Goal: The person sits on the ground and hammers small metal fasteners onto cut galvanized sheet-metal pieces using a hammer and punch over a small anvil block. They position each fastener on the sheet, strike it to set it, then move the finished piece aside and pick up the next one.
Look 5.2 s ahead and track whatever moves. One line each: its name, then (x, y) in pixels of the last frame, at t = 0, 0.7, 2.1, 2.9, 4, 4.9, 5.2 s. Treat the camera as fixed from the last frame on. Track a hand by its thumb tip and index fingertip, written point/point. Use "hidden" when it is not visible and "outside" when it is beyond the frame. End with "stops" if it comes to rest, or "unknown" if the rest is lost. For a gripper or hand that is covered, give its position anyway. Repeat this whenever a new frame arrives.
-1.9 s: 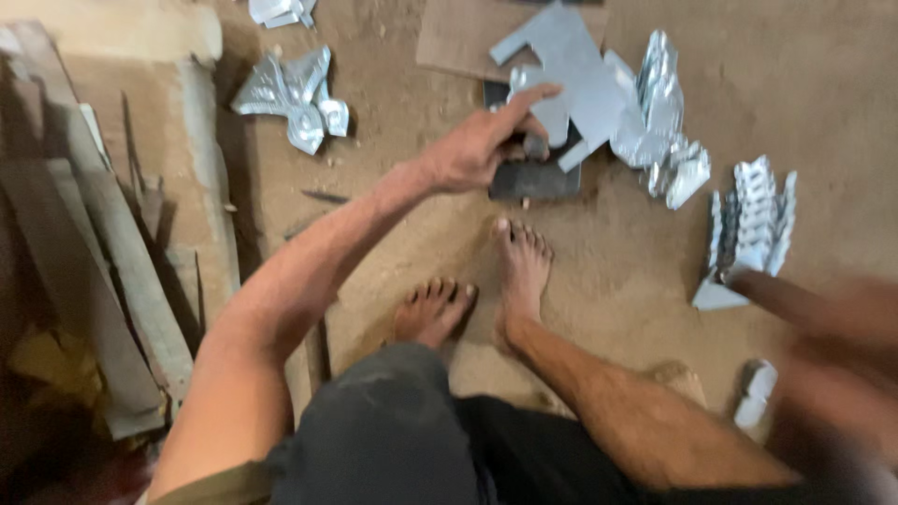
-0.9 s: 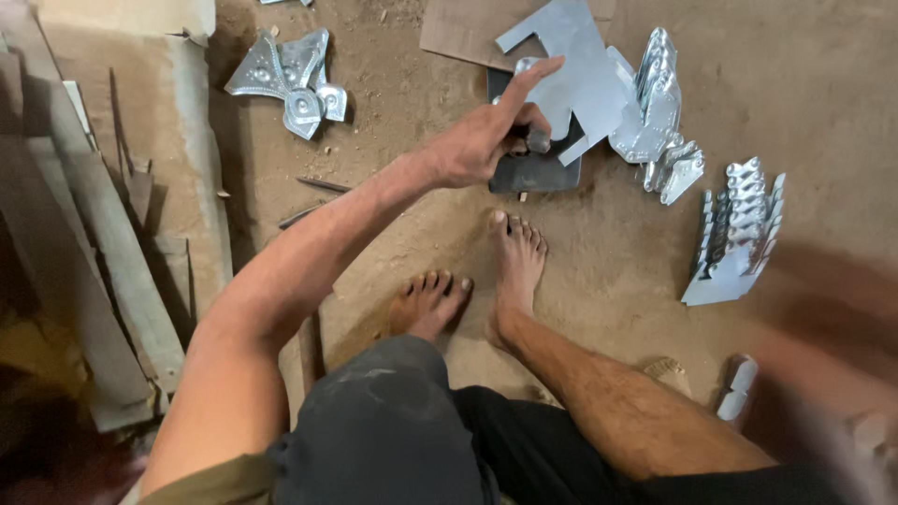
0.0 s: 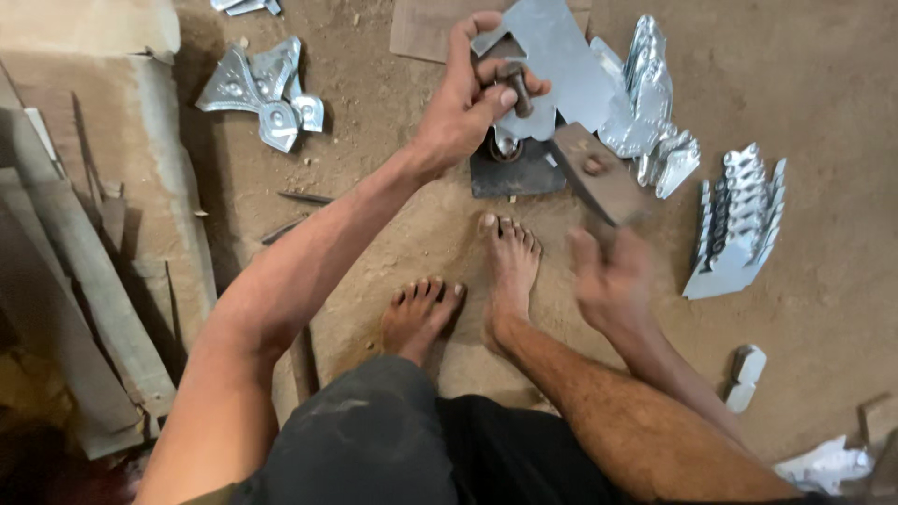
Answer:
wooden-handled hammer: (599, 196) (546, 165) (605, 225) (605, 225) (605, 225) (567, 238) (702, 261)
short thick steel punch: (518, 87) (517, 82) (452, 197) (409, 168) (404, 144) (533, 160) (537, 164)
notched galvanized sheet plate: (558, 63) (556, 66) (542, 97) (532, 98) (521, 121) (535, 111) (539, 111)
left hand: (512, 91)/(503, 23) (507, 88)/(503, 29) (472, 190)/(457, 143) (432, 144)/(434, 163) (437, 118)/(422, 115) (502, 163)/(537, 112) (503, 160)/(534, 86)
right hand: (578, 231)/(582, 236) (545, 223)/(554, 232) (594, 144)/(583, 161) (575, 152)/(567, 169) (549, 176)/(546, 195) (556, 264)/(578, 253) (502, 266)/(515, 251)

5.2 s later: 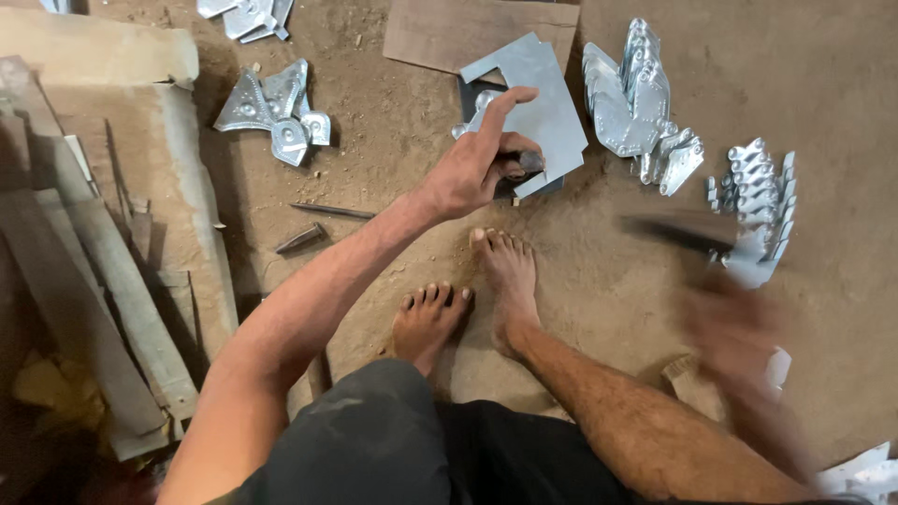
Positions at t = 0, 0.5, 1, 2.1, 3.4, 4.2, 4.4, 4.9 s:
wooden-handled hammer: (702, 250) (895, 355) hidden (566, 236) (608, 251) stops
short thick steel punch: (529, 161) (526, 149) (525, 147) (522, 104) (376, 228) stops
notched galvanized sheet plate: (533, 112) (536, 109) (533, 107) (542, 110) (600, 133) (614, 109) (537, 75) (509, 97)
left hand: (502, 162)/(525, 88) (510, 153)/(523, 73) (509, 149)/(519, 78) (513, 108)/(500, 56) (405, 156)/(404, 125) (484, 179)/(498, 151) (459, 124)/(459, 116) (461, 126)/(450, 127)
right hand: (510, 267)/(522, 252) (481, 254)/(480, 237) (482, 291)/(480, 232) (570, 278)/(586, 285) (600, 195)/(594, 186) (526, 169)/(517, 167) (587, 100)/(611, 79) (571, 118)/(563, 114)

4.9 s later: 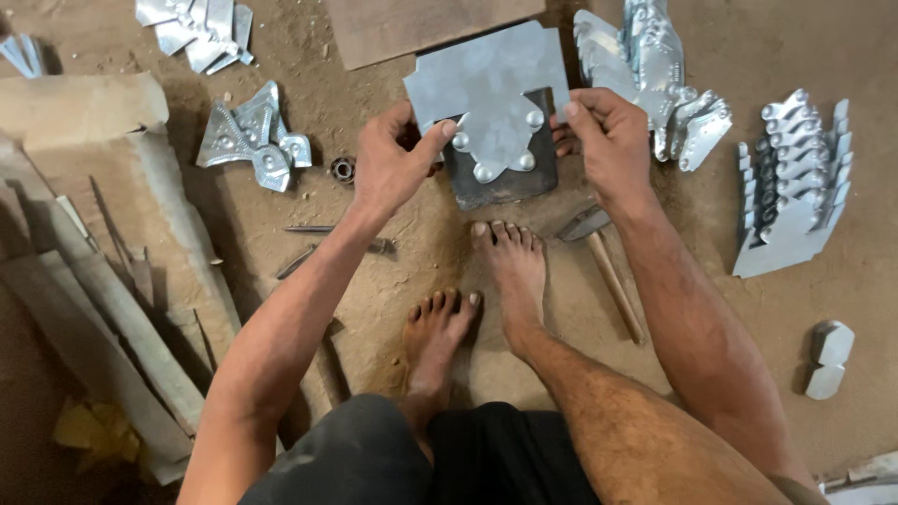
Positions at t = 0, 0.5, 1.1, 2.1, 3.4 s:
wooden-handled hammer: (600, 255) (590, 239) (610, 235) (880, 313) (712, 192)
long thin steel punch: (310, 229) (340, 232) (376, 71) (565, 96) (559, 151)
left hand: (449, 128)/(439, 129) (325, 244)/(335, 225) (400, 137)/(400, 97) (540, 111)/(565, 86) (541, 159)/(567, 140)
right hand: (570, 100)/(562, 95) (604, 231)/(620, 218) (612, 260)/(626, 254) (495, 245)/(487, 223) (625, 253)/(630, 234)

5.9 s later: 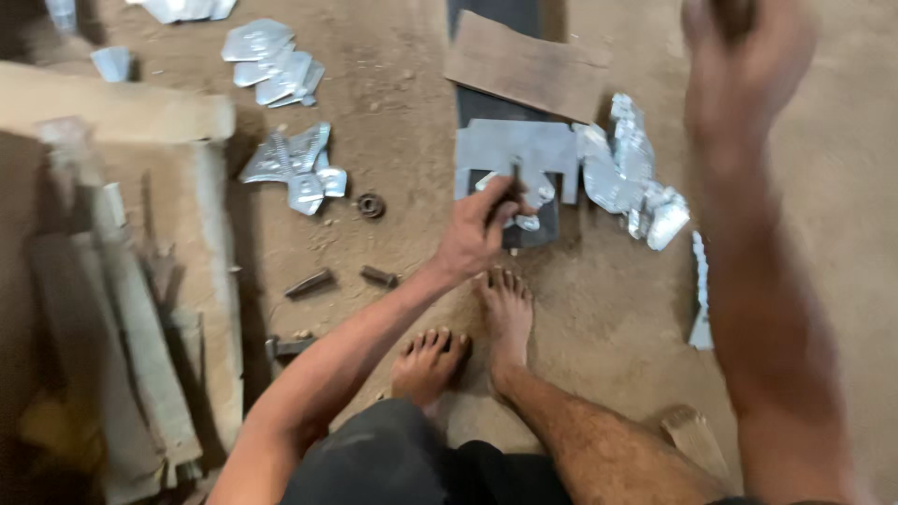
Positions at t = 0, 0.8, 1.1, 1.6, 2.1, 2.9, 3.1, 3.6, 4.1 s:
wooden-handled hammer: (732, 17) (635, 261) (575, 257) (563, 241) (560, 276) (711, 342) (645, 263) (587, 305) (622, 305)
long thin steel punch: (511, 185) (506, 169) (512, 205) (524, 217) (514, 195) (508, 181) (513, 183) (470, 87) outside
notched galvanized sheet plate: (515, 157) (515, 157) (515, 157) (515, 157) (515, 157) (515, 157) (515, 157) (521, 168) (531, 81)
notched galvanized sheet plate: (702, 320) (702, 320) (702, 320) (702, 320) (702, 320) (702, 320) (702, 320) (702, 320) (758, 309)
left hand: (509, 205)/(518, 192) (506, 200)/(522, 189) (494, 223)/(515, 208) (495, 227)/(518, 212) (500, 209)/(515, 197) (492, 189)/(506, 176) (489, 195)/(505, 182) (445, 191)/(446, 178) (459, 47)/(437, 16)
right hand: (695, 50)/(745, 49) (622, 309)/(623, 311) (590, 305)/(590, 310) (596, 284)/(598, 276) (595, 311)/(610, 325) (500, 290)/(494, 262) (549, 270)/(550, 257) (594, 336)/(602, 331) (728, 311)/(752, 276)

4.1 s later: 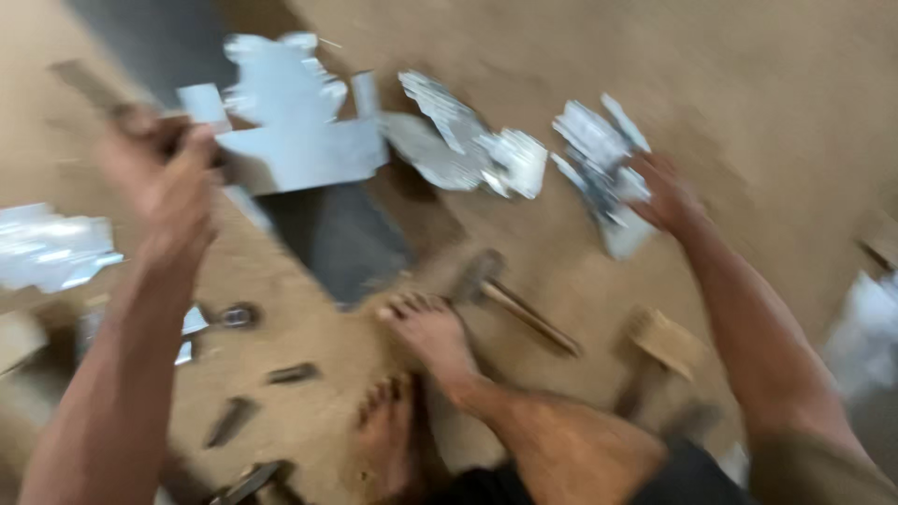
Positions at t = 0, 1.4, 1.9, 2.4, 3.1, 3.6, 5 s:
wooden-handled hammer: (508, 299) (508, 299) (508, 299) (500, 278) (519, 201) (469, 234) (597, 298)
long thin steel punch: (101, 93) (127, 177) (237, 186) (371, 187) (334, 166) (393, 226) (360, 248)
notched galvanized sheet plate: (288, 123) (195, 77) hidden hidden hidden hidden hidden
notched galvanized sheet plate: (620, 208) (317, 237) (320, 208) (310, 211) stops
brown cardboard piece: hidden (270, 123) (256, 154) stops
left hand: (202, 129)/(155, 115) (208, 157)/(161, 173) (298, 204)/(277, 180) (360, 212)/(369, 183) (354, 194)/(358, 176) (379, 243)/(389, 216) (349, 267)/(355, 247)
right hand: (624, 202)/(625, 160) (403, 275)/(381, 265) (405, 277)/(391, 262) (524, 303)/(534, 306) (532, 243)/(535, 244) (512, 272)/(508, 271) (420, 305)/(418, 293)

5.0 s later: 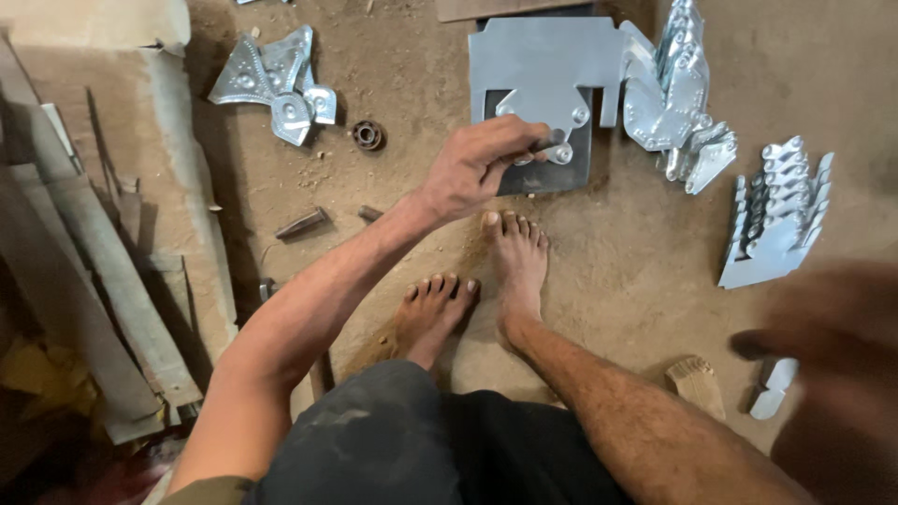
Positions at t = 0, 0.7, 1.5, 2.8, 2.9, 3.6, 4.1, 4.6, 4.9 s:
wooden-handled hammer: (814, 330) (614, 196) (672, 216) (643, 264) (643, 264) (643, 264) (597, 232) (862, 222) (701, 112)
long thin steel punch: (544, 142) (518, 82) (495, 44) outside outside outside (580, 50) (596, 80) (587, 84)
notched galvanized sheet plate: (544, 77) (544, 77) (544, 77) outside outside outside hidden hidden hidden
notched galvanized sheet plate: (769, 250) (769, 250) (769, 250) (754, 254) (755, 249) (539, 68) (533, 57) stops
left hand: (516, 153)/(545, 138) (506, 94)/(523, 82) (495, 72)/(512, 47) outside outside outside (557, 84)/(586, 69) (562, 91)/(596, 74) (554, 93)/(593, 71)
right hand: (542, 229)/(542, 217) (607, 253)/(610, 273) (654, 261)/(656, 265) (757, 248)/(767, 224) (760, 252)/(765, 230) (539, 169)/(530, 148) (586, 260)/(610, 250) (696, 250)/(689, 259) (697, 186)/(690, 215)

